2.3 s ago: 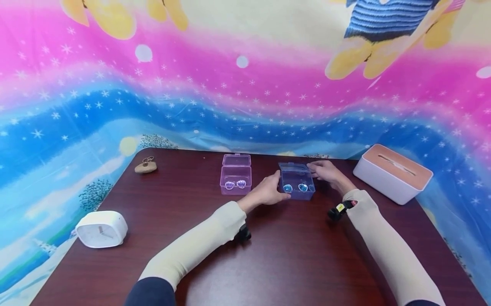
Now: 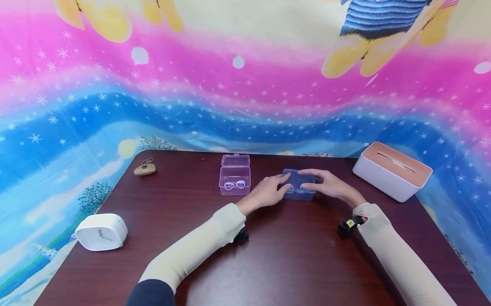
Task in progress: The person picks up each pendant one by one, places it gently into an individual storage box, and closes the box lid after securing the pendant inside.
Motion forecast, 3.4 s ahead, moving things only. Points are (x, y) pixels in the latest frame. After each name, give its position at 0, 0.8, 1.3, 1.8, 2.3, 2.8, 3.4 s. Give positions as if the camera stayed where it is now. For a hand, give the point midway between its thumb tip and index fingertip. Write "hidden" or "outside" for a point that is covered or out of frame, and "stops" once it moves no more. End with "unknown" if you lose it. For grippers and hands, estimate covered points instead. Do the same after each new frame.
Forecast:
left hand: (287, 179) (280, 166) (225, 162) (220, 175) (222, 178) (226, 177) (227, 174)
right hand: (296, 178) (296, 167) (256, 159) (246, 164) (245, 164) (244, 165) (238, 174)

